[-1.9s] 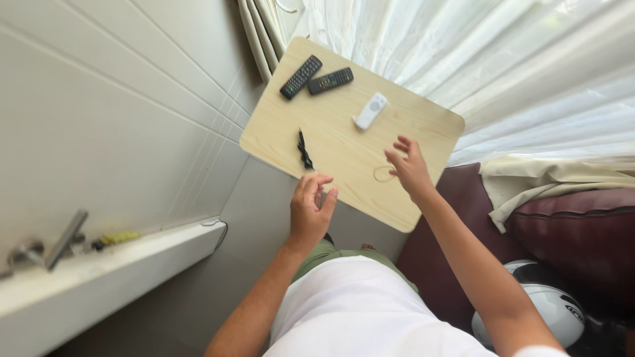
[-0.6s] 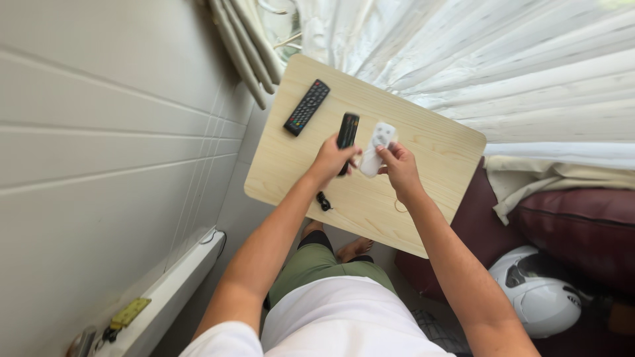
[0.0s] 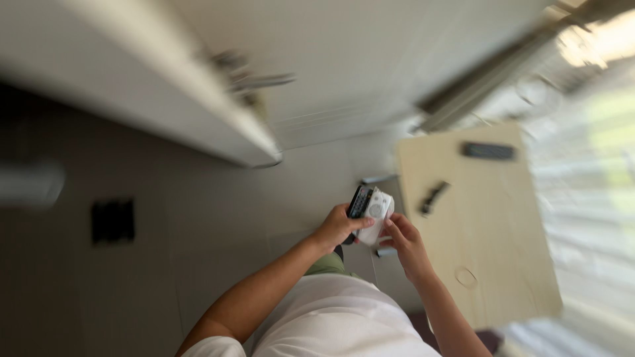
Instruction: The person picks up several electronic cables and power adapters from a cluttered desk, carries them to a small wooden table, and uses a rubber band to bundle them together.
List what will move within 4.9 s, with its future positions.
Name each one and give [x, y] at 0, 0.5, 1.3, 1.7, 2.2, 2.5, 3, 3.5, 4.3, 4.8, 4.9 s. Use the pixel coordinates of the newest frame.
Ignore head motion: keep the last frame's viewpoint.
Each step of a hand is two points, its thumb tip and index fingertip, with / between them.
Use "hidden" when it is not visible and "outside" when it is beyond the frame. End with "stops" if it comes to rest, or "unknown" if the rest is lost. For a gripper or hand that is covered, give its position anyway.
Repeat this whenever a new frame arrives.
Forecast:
short black remote with yellow buttons: [357, 208] [192, 287] outside outside outside outside outside outside outside stops
white remote: [375, 216] [214, 275] outside outside outside outside outside outside outside stops
left hand: [372, 219]/[371, 218] [218, 280]/[225, 274] outside outside outside outside outside outside outside outside outside
right hand: [389, 221]/[381, 220] [230, 276]/[232, 270] outside/[14, 226] outside outside outside outside outside outside outside outside

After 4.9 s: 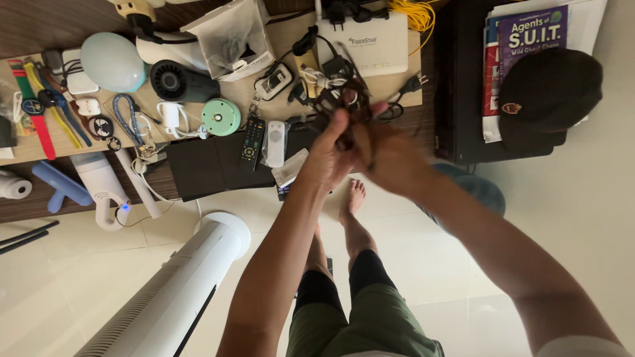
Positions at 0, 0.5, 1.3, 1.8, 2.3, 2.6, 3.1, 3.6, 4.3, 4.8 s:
black power adapter with tangled cables: [342, 107] [250, 154] [267, 203] [278, 217] [393, 324] outside outside outside outside outside
coiled white cable: [322, 79] [322, 79] [350, 30] [289, 231] outside outside outside outside outside outside
left hand: [334, 117]/[354, 97] [259, 153]/[257, 148] [280, 203]/[280, 196] [297, 243]/[294, 198] outside/[424, 320] outside outside outside outside outside
right hand: [355, 152]/[349, 132] [351, 121]/[364, 88] [359, 51]/[357, 7] [319, 262]/[302, 213] outside outside outside outside outside outside

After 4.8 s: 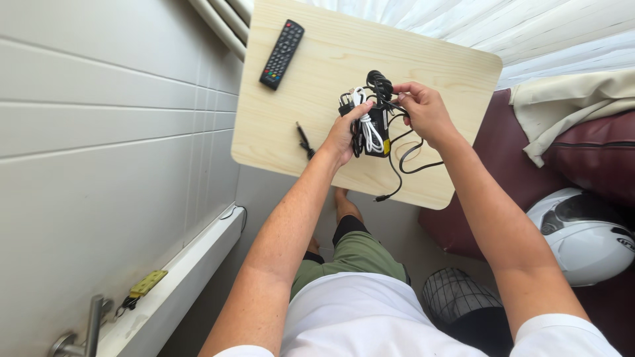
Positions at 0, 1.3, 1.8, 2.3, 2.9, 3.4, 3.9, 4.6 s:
long black remote with colored buttons: [282, 54] [282, 54] [281, 46] [241, 329] outside outside outside outside
coiled white cable: [365, 119] [363, 99] hidden hidden hidden hidden hidden hidden
left hand: [368, 102]/[377, 106] [326, 131]/[319, 126] [274, 203]/[272, 199] outside/[237, 348] outside outside outside outside
right hand: [399, 94]/[390, 91] [392, 78]/[393, 62] [289, 68]/[269, 59] [245, 310]/[233, 302] outside outside outside outside

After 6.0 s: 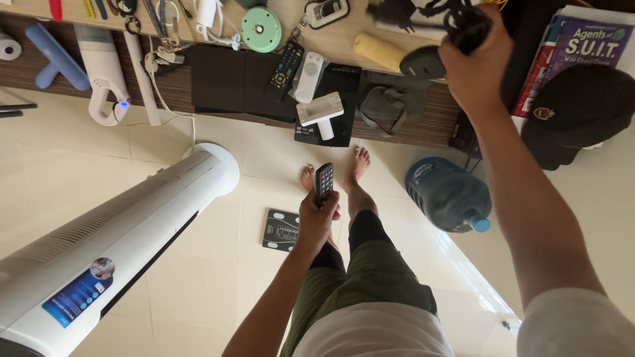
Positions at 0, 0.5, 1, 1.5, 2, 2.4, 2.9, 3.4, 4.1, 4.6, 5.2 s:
long black remote with colored buttons: [323, 185] [331, 179] [323, 107] [335, 80] [342, 47] [342, 47] [342, 47] [342, 47] [342, 47] hidden hidden
black power cord and mouse bundle: [451, 35] [418, 19] [414, 32] [412, 87] [383, 119] [362, 132] [361, 144] [352, 140] [426, 307] outside outside
small black plug charger with cord: hidden hidden hidden hidden hidden hidden hidden hidden [527, 292] outside outside
left hand: [337, 194]/[336, 196] [344, 187]/[343, 190] [327, 123]/[315, 118] [325, 93]/[316, 81] [354, 106]/[380, 94] [359, 100]/[369, 101] [349, 102]/[355, 110] [333, 95]/[347, 105] [456, 274]/[455, 273] outside outside
right hand: [452, 44]/[461, 20] [420, 32]/[424, 4] [418, 44]/[426, 23] [418, 102]/[429, 81] [371, 126]/[387, 98] [356, 121]/[365, 91] [423, 4]/outside unknown

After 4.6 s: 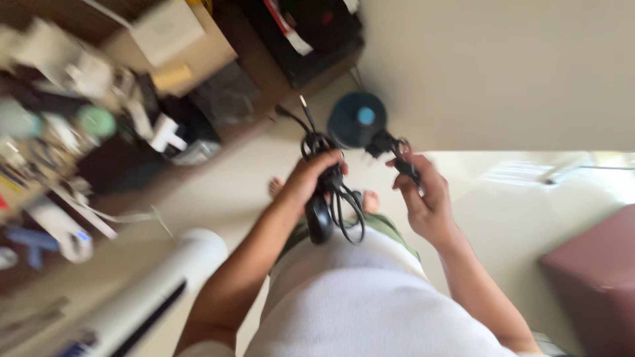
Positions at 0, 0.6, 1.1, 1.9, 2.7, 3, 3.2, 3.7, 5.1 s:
black power cord and mouse bundle: [328, 188] [455, 270] [590, 307] outside outside outside outside outside hidden
small black plug charger with cord: [394, 155] [516, 222] outside outside outside outside outside outside hidden
left hand: [334, 154]/[339, 164] [457, 240]/[457, 242] [609, 281]/[604, 289] outside outside outside outside outside [563, 327]/[558, 319]
right hand: [406, 181]/[401, 153] [537, 238]/[532, 200] outside outside outside outside outside outside outside/[626, 287]

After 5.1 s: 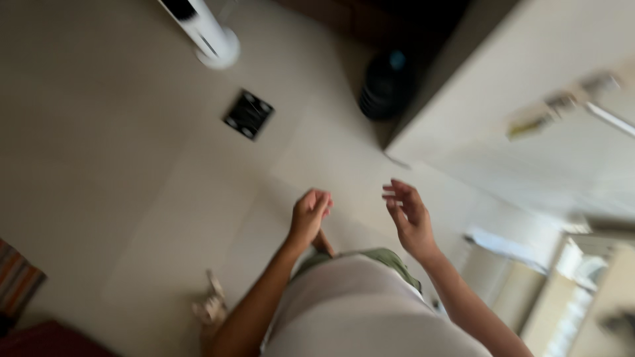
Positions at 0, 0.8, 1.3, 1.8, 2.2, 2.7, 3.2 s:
left hand: [328, 193]/[331, 198] [255, 8]/[261, 14] outside outside outside outside outside
right hand: [392, 200]/[394, 182] outside outside outside outside outside outside

